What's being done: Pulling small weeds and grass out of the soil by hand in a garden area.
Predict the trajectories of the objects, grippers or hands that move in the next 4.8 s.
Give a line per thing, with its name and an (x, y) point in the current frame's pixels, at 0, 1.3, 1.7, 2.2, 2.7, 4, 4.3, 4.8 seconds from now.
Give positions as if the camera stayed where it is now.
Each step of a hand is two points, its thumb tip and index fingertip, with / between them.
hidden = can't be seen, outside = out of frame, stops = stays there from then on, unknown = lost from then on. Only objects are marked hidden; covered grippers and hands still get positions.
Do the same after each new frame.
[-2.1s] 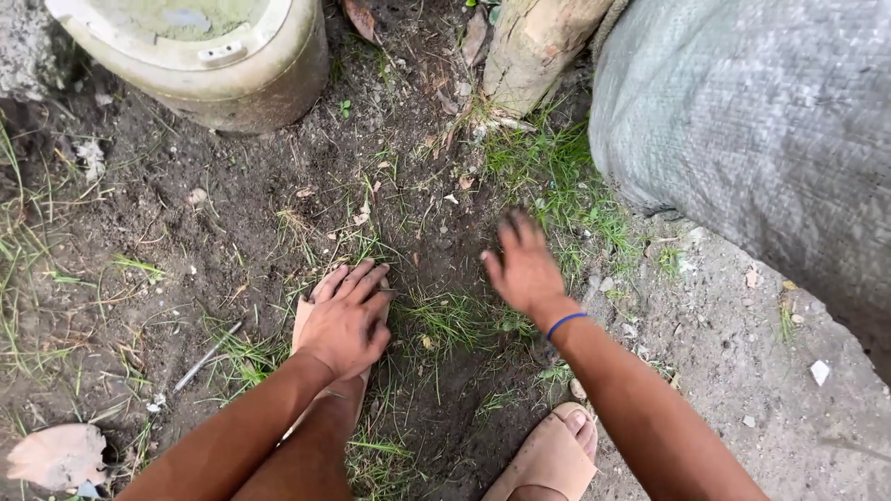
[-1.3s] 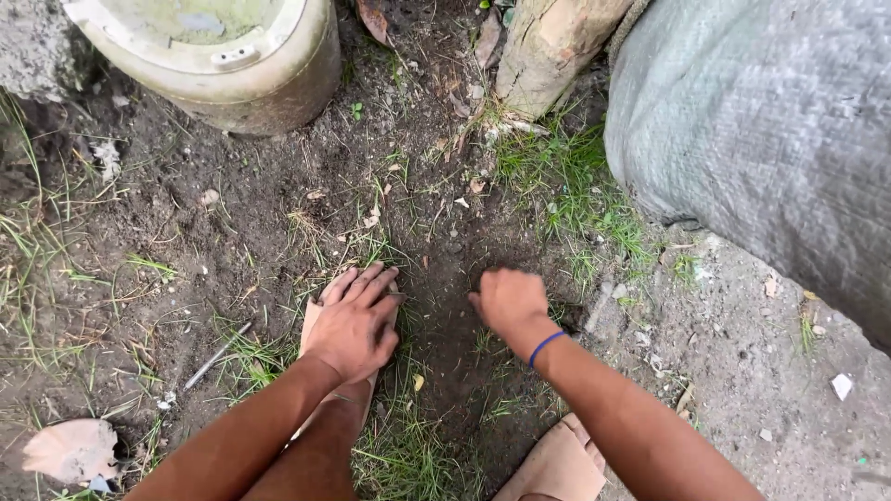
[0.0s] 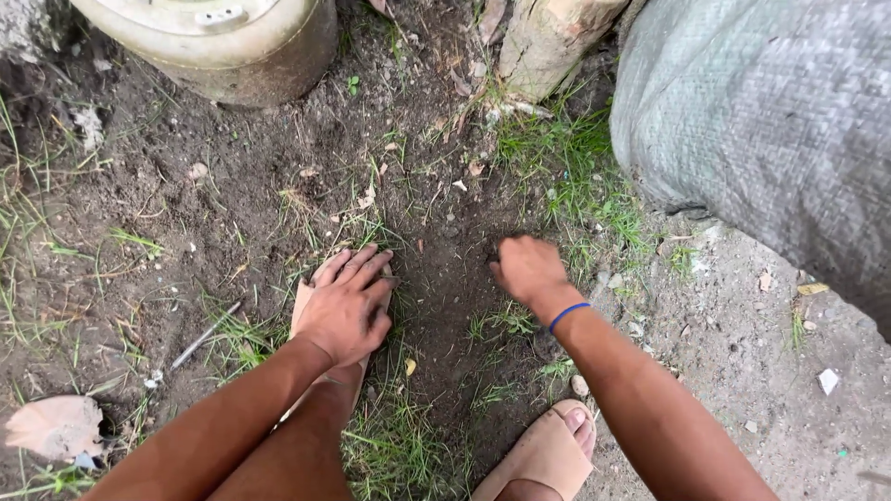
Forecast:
right hand: (494, 273)/(508, 271) (498, 371)/(511, 363) (474, 282)/(477, 266) (485, 249)/(488, 246) (490, 256)/(496, 255) (476, 253)/(483, 251) (472, 257)/(482, 242) (491, 260)/(503, 258)

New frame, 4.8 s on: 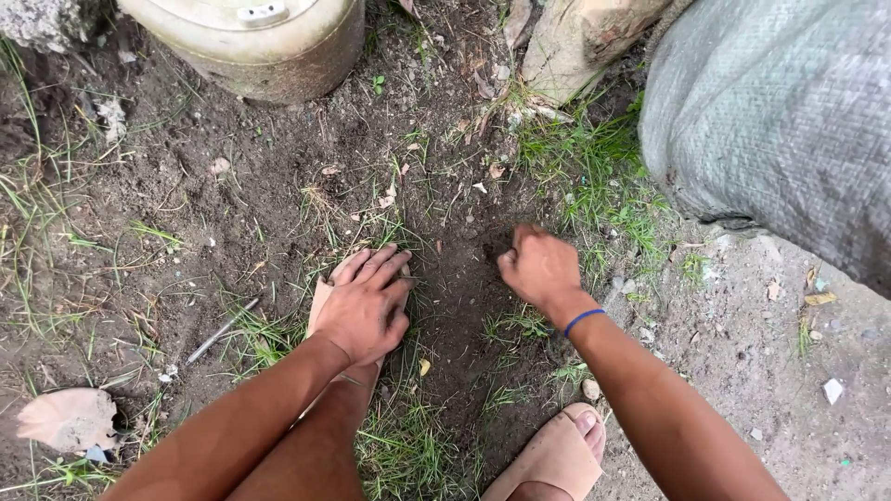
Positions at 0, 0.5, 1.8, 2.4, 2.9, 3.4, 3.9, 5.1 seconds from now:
small uprooted grass tuft: (522, 327) (522, 327) (522, 327) (522, 327) (522, 327) (522, 327) (543, 342) (549, 398)
right hand: (508, 264)/(520, 261) (515, 284)/(522, 293) (554, 211)/(571, 230) (554, 249)/(557, 270) (558, 283)/(569, 298) (584, 259)/(600, 258) (537, 351)/(529, 351) (616, 312)/(614, 306)

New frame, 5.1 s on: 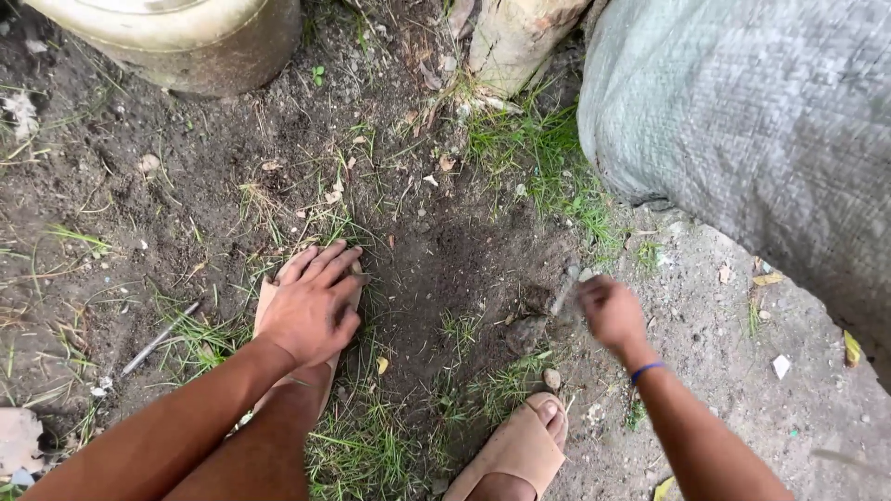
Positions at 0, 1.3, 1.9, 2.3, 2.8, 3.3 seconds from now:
left hand: (353, 313)/(367, 282) (333, 312)/(315, 303) (322, 312)/(340, 274) (338, 313)/(357, 274) stops
right hand: (572, 301)/(571, 296) (591, 278)/(604, 273) (602, 260)/(591, 264) (619, 285)/(609, 289) (600, 309)/(615, 322) (608, 302)/(604, 313)

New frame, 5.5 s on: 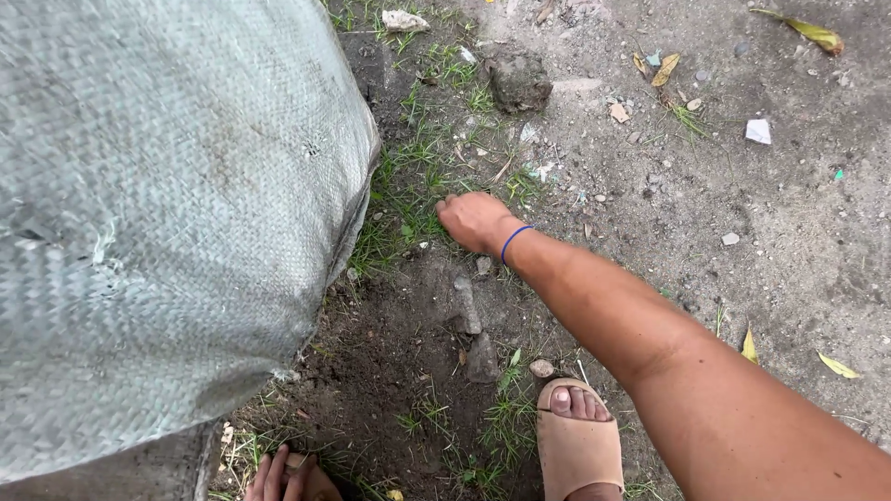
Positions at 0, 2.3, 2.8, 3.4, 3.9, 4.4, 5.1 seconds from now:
grass tuft with muddy roots: (440, 217) (442, 353) (453, 301) stops
right hand: (443, 218)/(455, 222) (426, 345)/(426, 336) (434, 266)/(456, 264) (427, 224)/(441, 238) (425, 231)/(443, 238) (429, 247)/(424, 227) (437, 226)/(433, 236)

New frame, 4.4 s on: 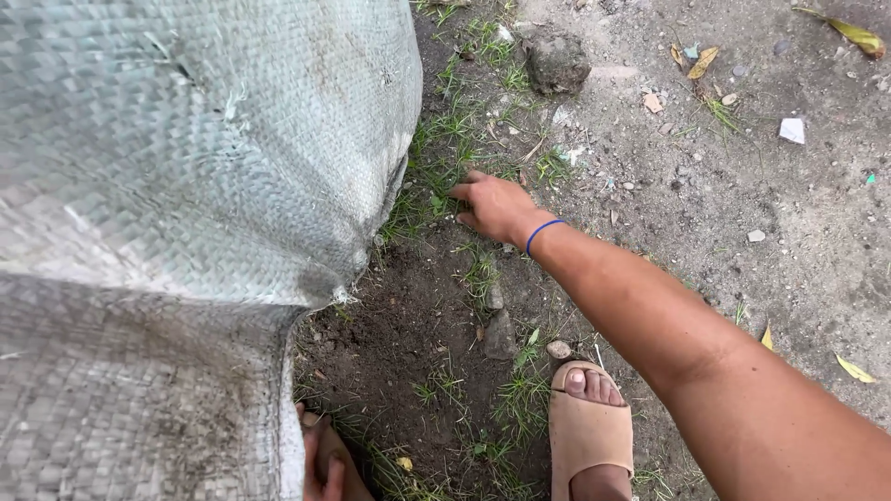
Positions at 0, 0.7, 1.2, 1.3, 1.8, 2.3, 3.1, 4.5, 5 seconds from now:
right hand: (459, 218)/(455, 199) (468, 199)/(463, 208) (473, 200)/(476, 204) (471, 220)/(464, 195) (461, 212)/(466, 205) (464, 193)/(456, 188) (442, 196)/(447, 205) (447, 216)/(455, 211) (443, 205)/(436, 206)

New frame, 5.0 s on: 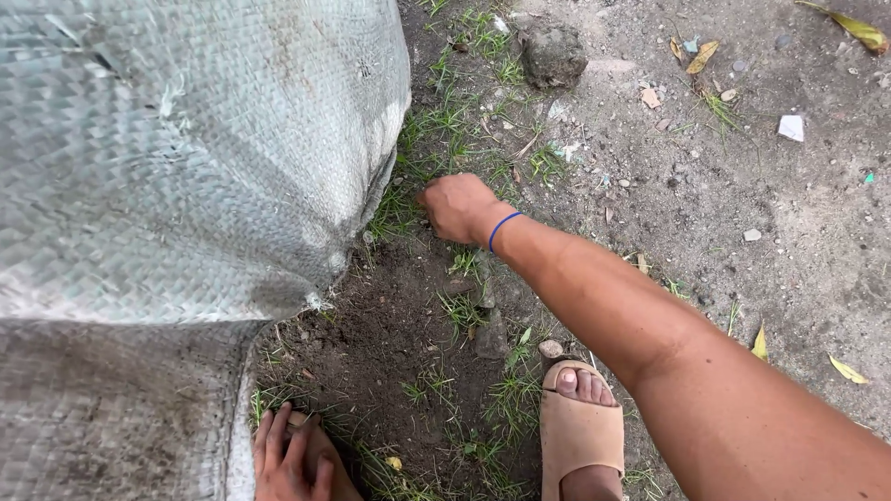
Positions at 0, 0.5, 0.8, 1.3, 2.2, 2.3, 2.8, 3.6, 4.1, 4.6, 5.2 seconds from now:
left hand: (326, 460)/(316, 417) (325, 458)/(316, 415) (323, 458)/(317, 417) (322, 456)/(318, 417) (326, 457)/(317, 415) (325, 456)/(318, 417) (327, 460)/(316, 418) (323, 461)/(315, 420) (329, 462)/(320, 428) (321, 464)/(317, 425) outside
right hand: (434, 203)/(427, 204) (451, 222)/(444, 180) (450, 291)/(442, 262) (404, 271)/(433, 247) (396, 252)/(427, 218) (389, 247)/(423, 194) (409, 222)/(423, 235) (410, 221)/(415, 205) (430, 213)/(438, 186) (418, 223)/(443, 222) (349, 245)/(390, 216)

